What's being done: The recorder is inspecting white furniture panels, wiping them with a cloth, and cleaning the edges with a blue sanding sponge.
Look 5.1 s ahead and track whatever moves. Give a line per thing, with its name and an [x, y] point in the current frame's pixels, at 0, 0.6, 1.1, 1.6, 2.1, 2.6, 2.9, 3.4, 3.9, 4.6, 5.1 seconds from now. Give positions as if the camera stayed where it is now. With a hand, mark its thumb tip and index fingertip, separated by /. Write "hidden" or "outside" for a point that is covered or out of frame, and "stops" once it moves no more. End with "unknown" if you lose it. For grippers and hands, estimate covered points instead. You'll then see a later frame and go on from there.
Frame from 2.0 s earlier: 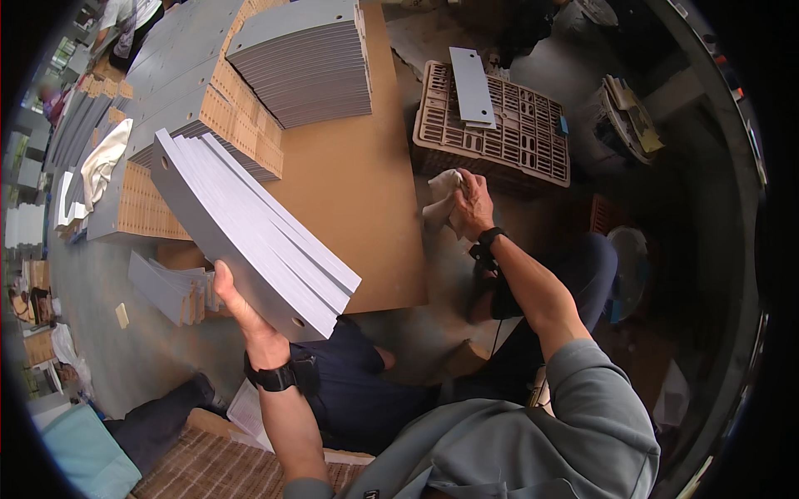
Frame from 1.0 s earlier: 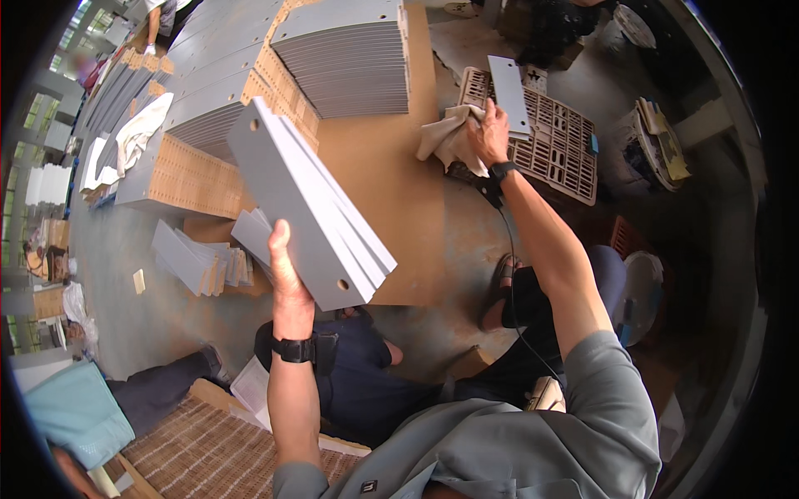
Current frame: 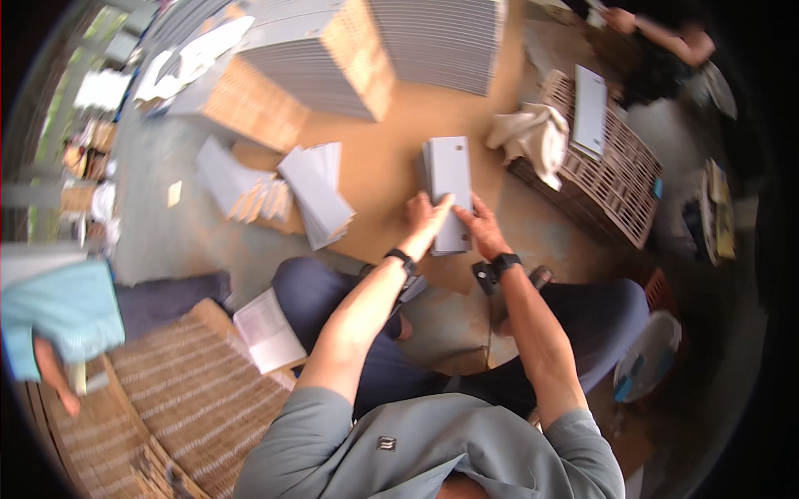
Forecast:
white panel: hidden [440, 194] [496, 212] [616, 210] [609, 209] [407, 182] [314, 187] stops
white panel: hidden hidden [444, 205] [444, 205] [444, 205] [444, 205] [444, 205] [446, 201] [520, 235] [615, 225] [480, 208]
left hand: [450, 200]/[428, 197] [459, 213]/[418, 198] [498, 223]/[480, 195] [531, 253]/[523, 230] [518, 257]/[507, 238] [406, 198]/[399, 196] [309, 198]/[300, 198] [409, 212]/[387, 198] [503, 221]/[510, 223] [513, 244]/[511, 237] [482, 215]/[467, 204]
right hand: [455, 210]/[459, 194] [455, 226]/[457, 207] [485, 253]/[487, 216] [585, 240]/[625, 234] [574, 240]/[614, 235] [427, 245]/[457, 203] [449, 234]/[481, 205] [444, 242]/[481, 209] [523, 258]/[499, 246] [581, 247]/[616, 241] [485, 256]/[516, 218]

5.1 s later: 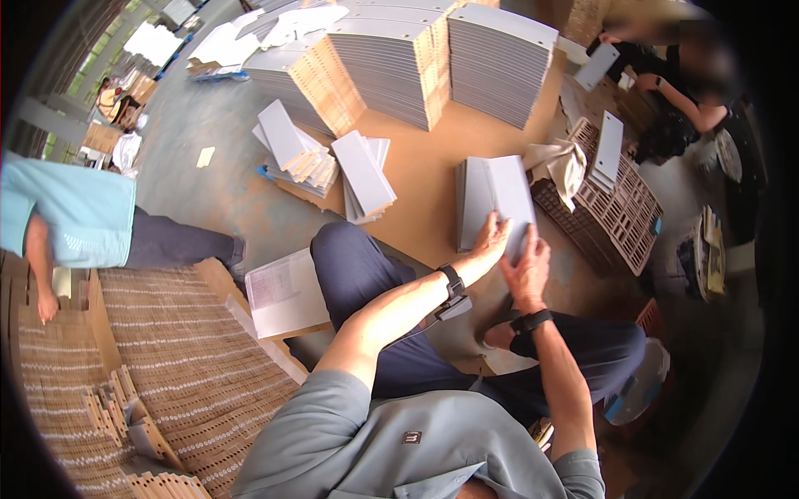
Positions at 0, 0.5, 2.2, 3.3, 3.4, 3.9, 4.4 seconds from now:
white panel: [512, 206] [360, 172] [367, 163] hidden hidden hidden hidden
white panel: [477, 200] [477, 200] [620, 242] [356, 162] stops
white panel: hidden hidden [473, 202] [473, 202] [473, 202] [499, 222] [596, 228]
left hand: [508, 221]/[494, 213] [357, 176]/[341, 172] [534, 257]/[531, 256] [358, 176]/[343, 173] [369, 176]/[347, 169] [499, 222]/[492, 222] [552, 242]/[549, 241]
right hand: [505, 257]/[537, 226] [460, 240]/[493, 213] [587, 269]/[619, 262] [451, 244]/[487, 217] [458, 245]/[495, 219] [492, 260]/[520, 244] [567, 259]/[574, 247]

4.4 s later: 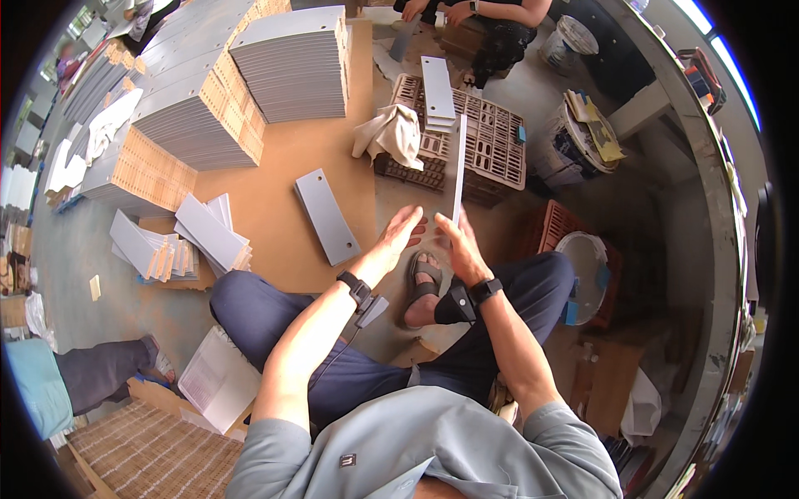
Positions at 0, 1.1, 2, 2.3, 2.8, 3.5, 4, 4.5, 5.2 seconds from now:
white panel: [457, 175] [308, 214] [211, 229] [211, 229] [211, 229] [211, 229] [211, 229] hidden hidden
white panel: [327, 216] [327, 216] [332, 218] [377, 219] [448, 190] [465, 169] [250, 224] [209, 230] [209, 230]
white panel: hidden hidden hidden [326, 217] [326, 217] [326, 217] [326, 217] [334, 213] [426, 208]
left hand: [418, 210]/[418, 210] [316, 220]/[303, 221] [315, 223]/[294, 222] [374, 212]/[379, 212] [425, 208]/[432, 211] [404, 227]/[399, 226] [241, 223]/[226, 227] [241, 225]/[213, 217] [413, 205]/[426, 214]
right hand: [441, 219]/[445, 202] [338, 265]/[352, 216] [353, 264]/[372, 223] [410, 241]/[393, 246] [461, 229]/[438, 216] [453, 212]/[482, 187] [319, 255]/[331, 214] [348, 258]/[362, 217] [453, 231]/[413, 233]

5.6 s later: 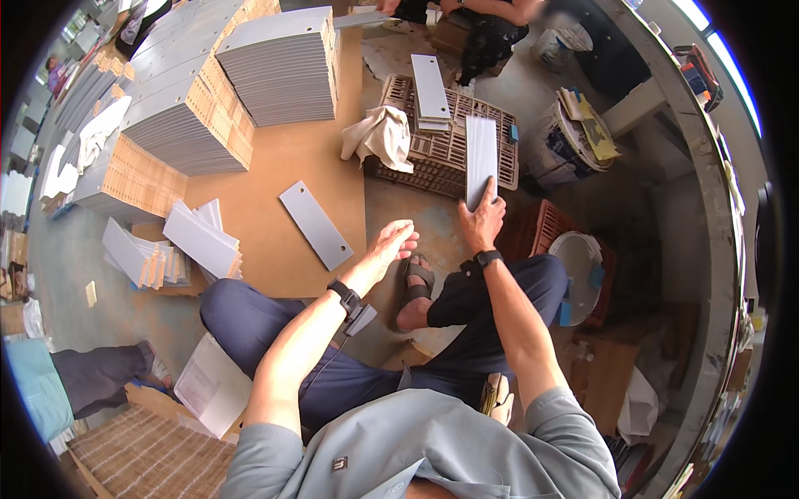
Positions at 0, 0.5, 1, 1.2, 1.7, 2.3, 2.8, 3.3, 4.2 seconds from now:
white panel: [481, 162] [421, 177] [216, 233] [207, 237] [201, 239] [201, 239] [201, 239] [201, 239] hidden
white panel: [316, 225] [316, 225] [316, 225] [316, 225] [319, 226] [428, 200] [482, 168] [368, 162] [194, 244]
left hand: [409, 224]/[412, 224] [385, 223]/[374, 221] [207, 235]/[198, 240] [204, 249]/[185, 247] [310, 229]/[303, 235] [423, 227]/[412, 212] [411, 253]/[403, 238] [331, 224]/[322, 217] [187, 245]/[197, 249]
right hand: [463, 206]/[496, 180] [416, 224]/[444, 191] [315, 261]/[327, 219] [332, 268]/[346, 227] [339, 259]/[335, 246] [406, 262]/[441, 230] [460, 209]/[493, 186] [382, 213]/[395, 173] [207, 239]/[221, 223]

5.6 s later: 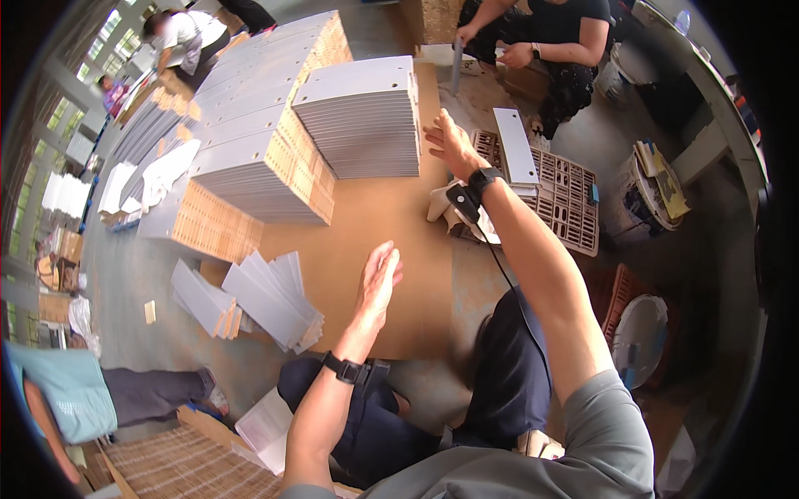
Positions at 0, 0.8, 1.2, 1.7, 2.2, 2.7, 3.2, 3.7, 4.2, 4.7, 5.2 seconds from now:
stack of white panels: [356, 90] [357, 105] [354, 109] [353, 116] [359, 143] [404, 237] [440, 318] [409, 295] [418, 306] [428, 318] [390, 219]
left hand: [392, 252]/[390, 245] [361, 181]/[360, 188] unknown
right hand: [444, 111]/[435, 123] [428, 118]/[414, 123] [429, 125]/[419, 136] [395, 110]/[404, 114] [403, 142]/[409, 150] [417, 215]/[397, 230] [447, 281]/[439, 302] [421, 270]/[426, 273] [429, 268]/[434, 278] [425, 295]/[441, 313] [420, 260]/[405, 217]

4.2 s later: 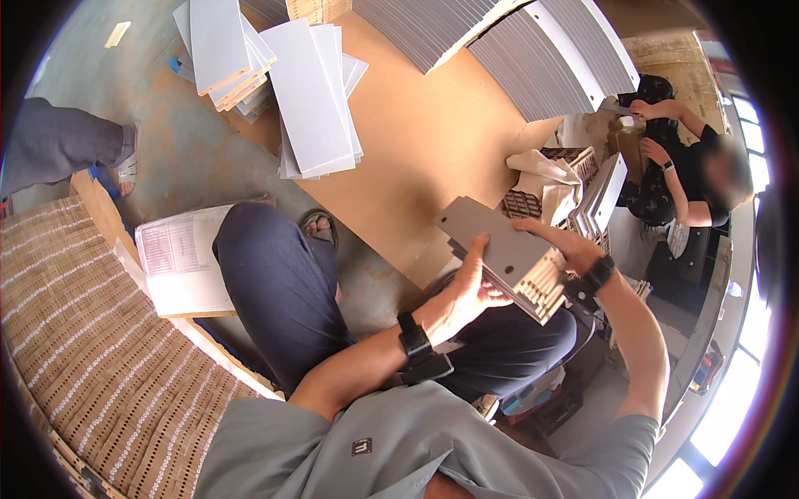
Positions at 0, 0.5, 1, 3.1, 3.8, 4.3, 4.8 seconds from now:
stack of white panels: [503, 256] [483, 264] [594, 196] [466, 189] [476, 209] stops
white panel: hidden hidden hidden hidden [449, 187] [541, 244] [559, 272]
left hand: [483, 234]/[506, 262] [463, 236]/[479, 251] [545, 226]/[518, 120] [453, 171]/[417, 151] [440, 199]/[426, 177] [523, 251]/[522, 234] [493, 292]/[494, 271]
right hand: [527, 228]/[511, 234] [487, 237]/[470, 255] [544, 225]/[549, 171] [460, 171]/[462, 166] [466, 199]/[463, 193] [539, 286]/[516, 256] [528, 285]/[558, 289]

